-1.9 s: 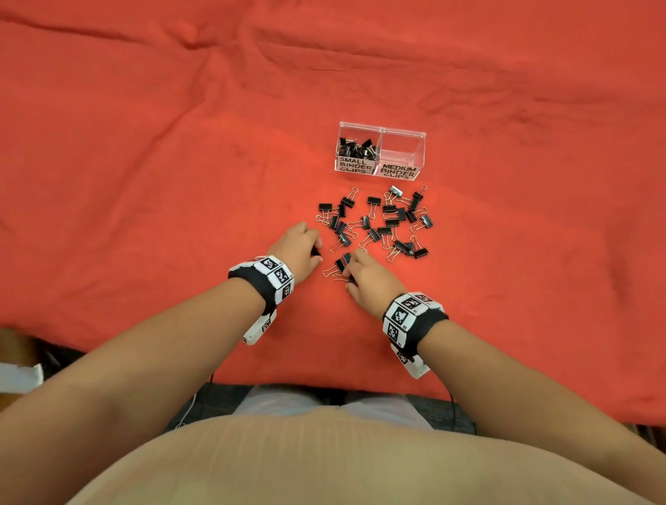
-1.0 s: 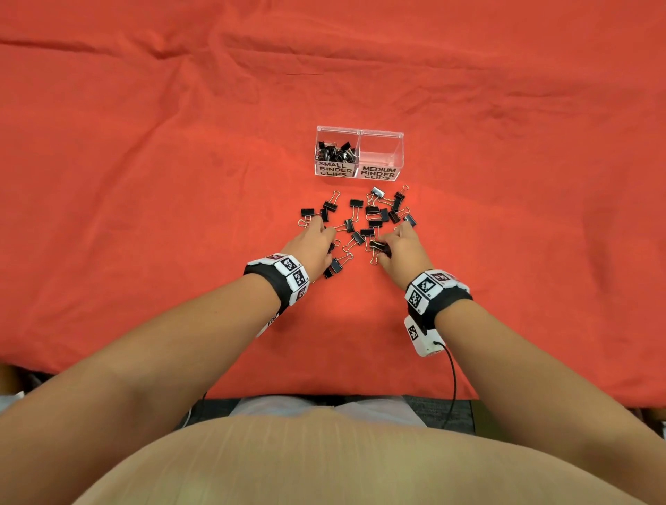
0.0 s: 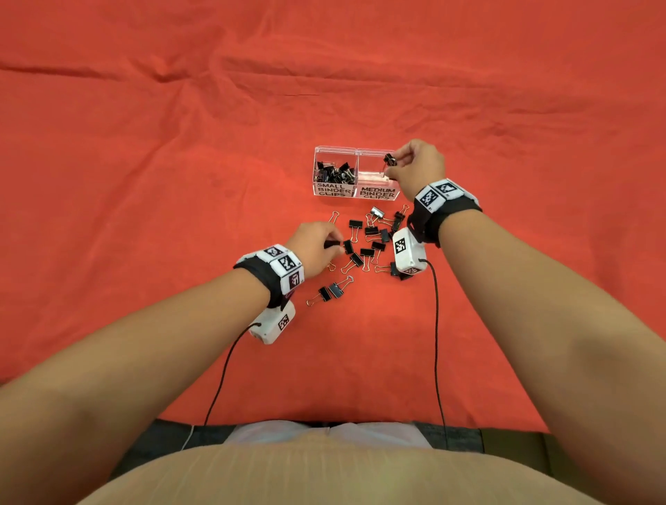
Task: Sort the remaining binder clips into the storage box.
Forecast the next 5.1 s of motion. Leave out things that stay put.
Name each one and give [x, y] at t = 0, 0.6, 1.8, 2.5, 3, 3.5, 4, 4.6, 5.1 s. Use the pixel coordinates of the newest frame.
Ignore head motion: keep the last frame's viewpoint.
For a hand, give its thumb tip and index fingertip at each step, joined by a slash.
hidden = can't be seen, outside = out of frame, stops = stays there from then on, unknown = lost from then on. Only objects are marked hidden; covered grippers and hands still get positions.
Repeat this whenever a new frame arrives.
black binder clip: [390, 160] [384, 180] [384, 180] [384, 180] hidden hidden hidden hidden hidden
black binder clip: [332, 244] [377, 162] hidden hidden hidden hidden hidden hidden hidden
black binder clip: [394, 270] [394, 270] [403, 269] [387, 266] [383, 160] hidden hidden hidden hidden
black binder clip: [356, 260] [356, 260] [356, 260] [362, 265] [351, 231] [373, 158] hidden hidden hidden
black binder clip: [410, 241] [410, 241] [410, 241] [410, 241] [410, 241] [410, 241] [404, 243] [396, 253] [394, 245]
left hand: [342, 249]/[341, 241] [382, 166]/[387, 151] [354, 245]/[356, 242] [361, 265]/[356, 250] [361, 236]/[361, 231] [375, 160]/[376, 157] [367, 222]/[364, 213] [350, 236]/[350, 221] [355, 224]/[350, 221]
right hand: [388, 170]/[395, 160] [410, 265]/[405, 256] [401, 276]/[401, 262] [386, 276]/[381, 261] [383, 169]/[378, 153] [406, 243]/[401, 236] [406, 246]/[398, 233] [395, 259]/[389, 249] [387, 250]/[383, 245]

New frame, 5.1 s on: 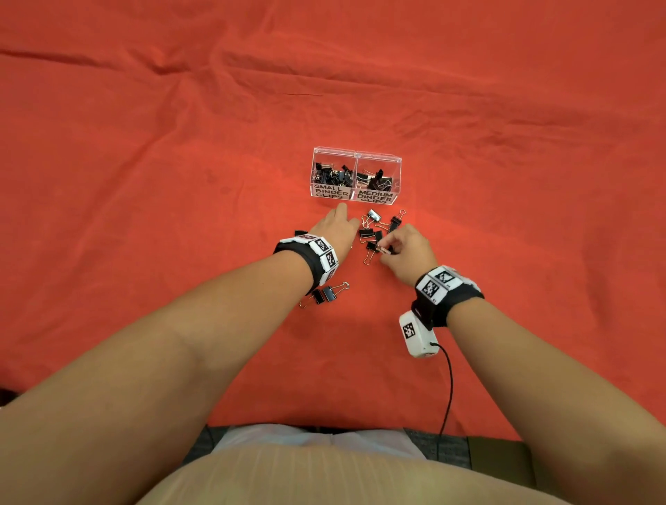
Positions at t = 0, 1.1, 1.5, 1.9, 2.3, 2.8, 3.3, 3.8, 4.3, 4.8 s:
black binder clip: [395, 221] [396, 226] [405, 232] [353, 175] hidden hidden hidden hidden hidden hidden
black binder clip: [378, 236] [378, 236] [378, 236] [373, 231] [368, 225] [361, 218] [369, 243] [376, 221] [374, 178] hidden
left hand: [352, 228]/[347, 225] [380, 168]/[377, 161] [360, 189]/[367, 178] [305, 238]/[298, 211] [299, 247]/[303, 224] [300, 240]/[304, 233] [318, 253]/[319, 238] [319, 250]/[316, 243] [314, 242]/[315, 241] [314, 233]/[318, 234]
right hand: [382, 255]/[379, 249] [406, 237]/[393, 219] [402, 234]/[408, 228] [352, 178]/[350, 174] [333, 213]/[321, 201] [354, 225]/[359, 215] [369, 251]/[366, 237] [375, 230]/[370, 223] [373, 180]/[372, 175] [385, 243]/[384, 231]

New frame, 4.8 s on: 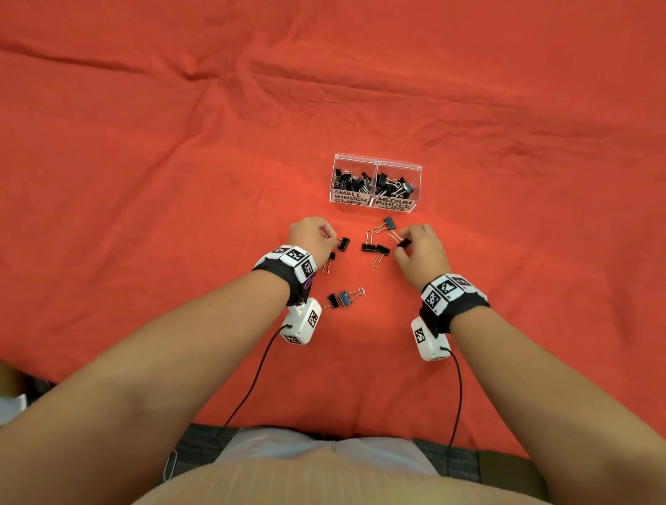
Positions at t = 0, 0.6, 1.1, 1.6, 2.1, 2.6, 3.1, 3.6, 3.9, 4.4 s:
black binder clip: [343, 245] [405, 187] [405, 183] hidden hidden hidden hidden hidden hidden hidden
black binder clip: [404, 244] [392, 253] [428, 183] hidden hidden hidden hidden hidden hidden hidden
black binder clip: [389, 224] [389, 224] [389, 224] [384, 229] [378, 234] hidden hidden hidden hidden hidden
black binder clip: [368, 248] [368, 248] [368, 248] [368, 248] [368, 248] [357, 251] [384, 226] hidden hidden hidden
black binder clip: [332, 256] [332, 256] [332, 256] [332, 256] [323, 264] [321, 267] [318, 265] [323, 258] [358, 205] [408, 168]
black binder clip: [344, 299] [344, 299] [344, 299] [344, 299] [344, 299] [344, 299] [344, 299] [344, 299] [345, 298] [407, 238]
left hand: [332, 238]/[335, 239] [388, 187]/[395, 186] [384, 178]/[392, 176] [344, 251]/[352, 230] [328, 242]/[328, 227] [323, 263]/[337, 246] [328, 265]/[326, 257] [332, 259]/[329, 252] [361, 212]/[352, 205] [401, 178]/[395, 165]
right hand: [402, 250]/[401, 238] [385, 257]/[390, 248] [419, 188]/[426, 178] [396, 234]/[381, 218] [384, 241]/[386, 235] [372, 253]/[362, 240] [379, 231]/[380, 224] [371, 227]/[363, 223] [344, 302]/[340, 290] [401, 244]/[401, 233]

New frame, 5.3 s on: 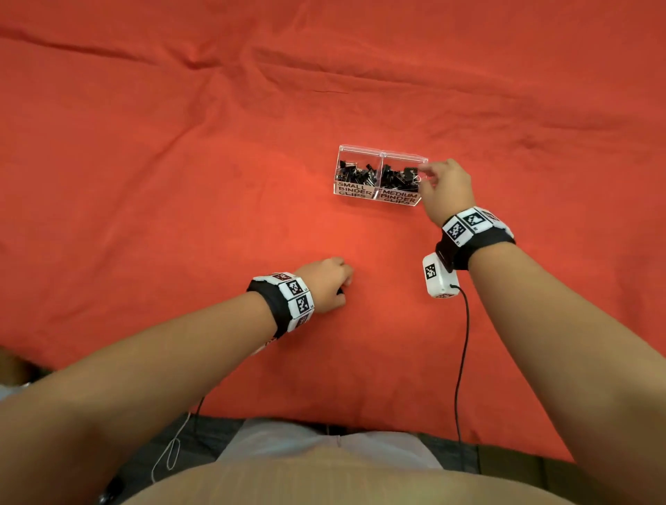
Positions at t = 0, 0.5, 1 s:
black binder clip: [340, 291] [407, 164] hidden
left hand: [344, 294]/[346, 283] [403, 169]/[408, 161] [347, 143]/[338, 141]
right hand: [429, 179]/[420, 168] [445, 181]/[435, 172] [422, 151]/[422, 179]

